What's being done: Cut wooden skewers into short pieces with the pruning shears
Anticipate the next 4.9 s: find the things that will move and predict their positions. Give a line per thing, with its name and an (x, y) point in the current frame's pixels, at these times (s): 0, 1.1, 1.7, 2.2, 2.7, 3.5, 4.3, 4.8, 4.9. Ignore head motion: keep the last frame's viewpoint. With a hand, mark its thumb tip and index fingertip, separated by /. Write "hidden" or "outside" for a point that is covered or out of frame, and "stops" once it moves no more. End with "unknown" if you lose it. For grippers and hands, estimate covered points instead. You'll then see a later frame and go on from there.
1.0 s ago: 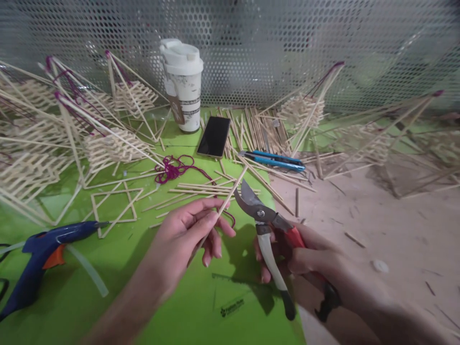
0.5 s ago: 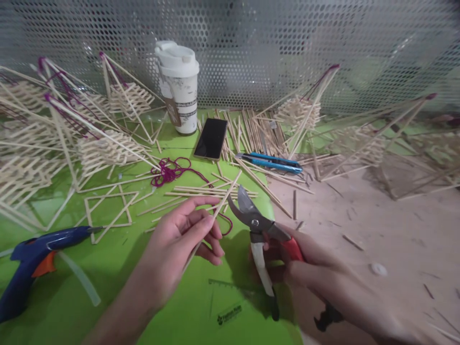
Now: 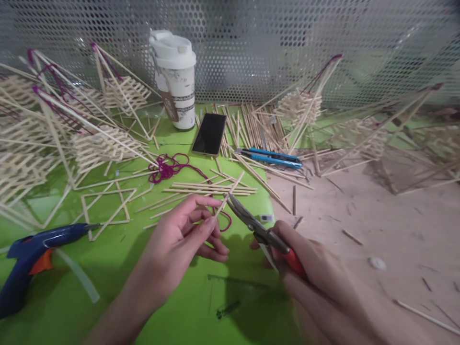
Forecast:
pruning shears with red and white handles: hidden (262, 243) (262, 242) (261, 241) (261, 242) (260, 243) (259, 244) (252, 234) (253, 232)
long wooden skewer: (218, 211) (216, 217) (214, 218) (214, 218) (214, 219) (215, 219) stops
left hand: (219, 219)/(220, 210) (218, 221)/(220, 218) (216, 222)/(218, 220) (215, 222)/(219, 221) (215, 222)/(219, 223) (216, 222)/(219, 222) (217, 225)/(218, 230) (219, 227)/(222, 222) (219, 228)/(220, 215)

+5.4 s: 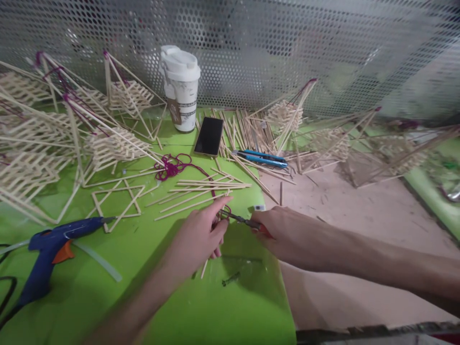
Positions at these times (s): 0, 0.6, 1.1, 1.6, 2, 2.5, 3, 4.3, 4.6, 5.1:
pruning shears with red and white handles: (249, 223) (246, 222) (247, 221) (248, 222) (248, 217) (263, 224) (287, 230) (275, 223) (264, 224) (248, 210)
long wooden skewer: (208, 259) (207, 260) (207, 260) (207, 260) (206, 259) (205, 261) (207, 235) (219, 193) stops
left hand: (226, 223)/(227, 198) (221, 223)/(223, 200) (222, 222)/(222, 200) (222, 222)/(222, 200) (224, 220)/(223, 198) (223, 221)/(218, 195) (231, 208)/(226, 199) (208, 195)/(204, 199) (208, 198)/(206, 200) (209, 197)/(208, 199)
right hand: (266, 233)/(270, 241) (252, 230)/(259, 239) (250, 231)/(253, 241) (252, 232)/(254, 241) (249, 228)/(255, 238) (263, 232)/(278, 245) (284, 235)/(275, 237) (264, 234)/(274, 236) (268, 253)/(261, 242) (245, 238)/(250, 230)

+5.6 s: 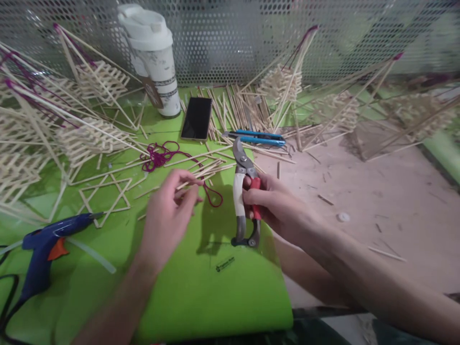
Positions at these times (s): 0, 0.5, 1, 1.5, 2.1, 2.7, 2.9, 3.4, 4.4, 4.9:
pruning shears with red and white handles: (247, 182) (247, 180) (256, 171) (259, 170) (253, 173) (251, 174) (265, 163) (272, 159) (293, 154) (264, 168)
long wooden skewer: (203, 178) (214, 185) (225, 193) (226, 194) (226, 194) (225, 197) (227, 192) (216, 196) (172, 173) (230, 197)
left hand: (197, 186)/(199, 186) (237, 220)/(234, 232) (236, 217)/(229, 230) (234, 217)/(230, 230) (232, 217)/(228, 228) (224, 218)/(222, 232) (218, 201)/(212, 199) (197, 207)/(206, 200) (168, 186)/(175, 171) (215, 208)/(220, 214)
right hand: (235, 205)/(240, 194) (234, 192)/(237, 189) (246, 179)/(252, 178) (246, 179)/(253, 177) (242, 185)/(248, 182) (243, 178)/(241, 190) (254, 170)/(253, 178) (260, 174)/(264, 174) (277, 166)/(285, 167) (256, 177)/(248, 176)

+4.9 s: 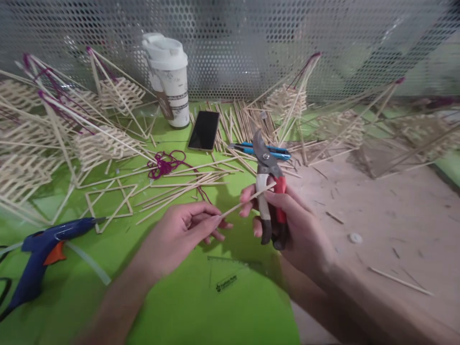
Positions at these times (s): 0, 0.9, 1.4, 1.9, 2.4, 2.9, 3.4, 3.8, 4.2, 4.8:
pruning shears with red and white handles: (270, 180) (272, 171) (290, 165) (317, 156) (314, 158) (323, 160) (324, 162) (319, 163) (283, 182) (285, 182)
long wooden skewer: (234, 209) (233, 210) (238, 227) (247, 246) (248, 238) (215, 181) (220, 149) (223, 123) (233, 191) (234, 208)
short wooden skewer piece: hidden hidden hidden hidden hidden hidden hidden (242, 147) (254, 229) (253, 214)
left hand: (218, 220)/(223, 227) (222, 219)/(234, 227) (225, 234)/(233, 250) (224, 253)/(229, 268) (226, 238)/(242, 241) (213, 191)/(216, 195) (221, 158)/(223, 165) (242, 163)/(233, 167) (256, 237)/(246, 235) (258, 235)/(261, 274)
right hand: (261, 190)/(254, 188) (263, 192)/(259, 184) (279, 184)/(281, 173) (295, 178)/(303, 169) (294, 177)/(300, 169) (301, 176)/(311, 170) (299, 176)/(310, 171) (297, 176)/(306, 174) (261, 200)/(271, 193) (260, 204)/(267, 194)

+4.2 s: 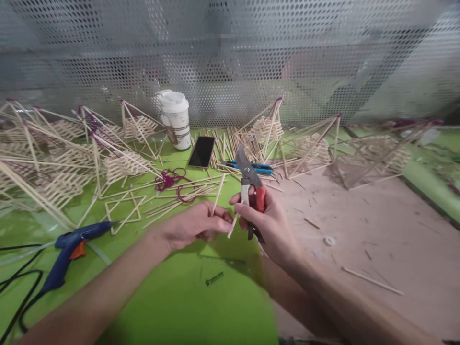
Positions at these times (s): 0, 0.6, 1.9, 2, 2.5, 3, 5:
pruning shears with red and white handles: (252, 189) (252, 188) (260, 184) (261, 185) (259, 186) (258, 189) (233, 249)
long wooden skewer: (218, 196) (216, 208) (217, 220) (215, 221) (210, 219) (212, 221) (196, 217)
short wooden skewer piece: (233, 226) (230, 212) (236, 213) (235, 215) (229, 216) (227, 216) (197, 212)
left hand: (234, 232)/(228, 231) (233, 228)/(234, 257) (207, 234)/(213, 221) (205, 234)/(210, 222) (197, 231)/(202, 219) (200, 231)/(208, 224) (189, 225)/(194, 223)
right hand: (235, 201)/(245, 198) (233, 204)/(241, 198) (239, 202)/(249, 196) (239, 203)/(249, 197) (234, 204)/(248, 196) (231, 208)/(249, 200) (248, 278)/(232, 243)

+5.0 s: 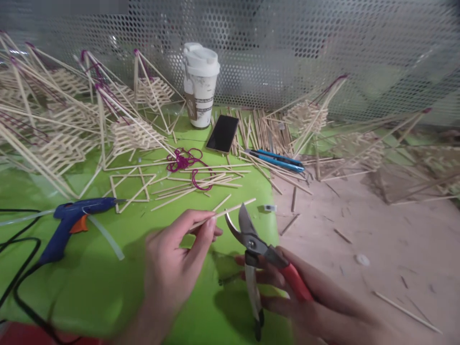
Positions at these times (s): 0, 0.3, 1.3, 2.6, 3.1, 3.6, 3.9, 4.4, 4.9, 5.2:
pruning shears with red and white handles: (262, 257) (260, 253) (255, 252) (255, 253) (255, 253) (258, 254) (267, 248) (254, 237) (252, 220) (262, 224)
long wooden skewer: (221, 214) (223, 214) (220, 220) (221, 221) (222, 221) (230, 224) (230, 223) (227, 224) (227, 225) (224, 220)
short wooden skewer piece: hidden hidden hidden hidden hidden hidden hidden hidden (251, 203) (234, 222)
left hand: (212, 222)/(219, 220) (213, 224)/(221, 220) (214, 225)/(220, 225) (214, 225)/(220, 227) (215, 226)/(223, 229) (223, 233)/(226, 254) (219, 234)/(231, 247) (215, 231)/(225, 237) (222, 235)/(225, 232) (218, 231)/(224, 237)
right hand: (283, 299)/(260, 249) (274, 295)/(256, 246) (260, 283)/(249, 269) (256, 278)/(254, 280) (259, 279)/(264, 285) (273, 288)/(259, 266) (281, 270)/(279, 273) (268, 261)/(281, 264) (260, 248)/(271, 251) (265, 243)/(273, 249)

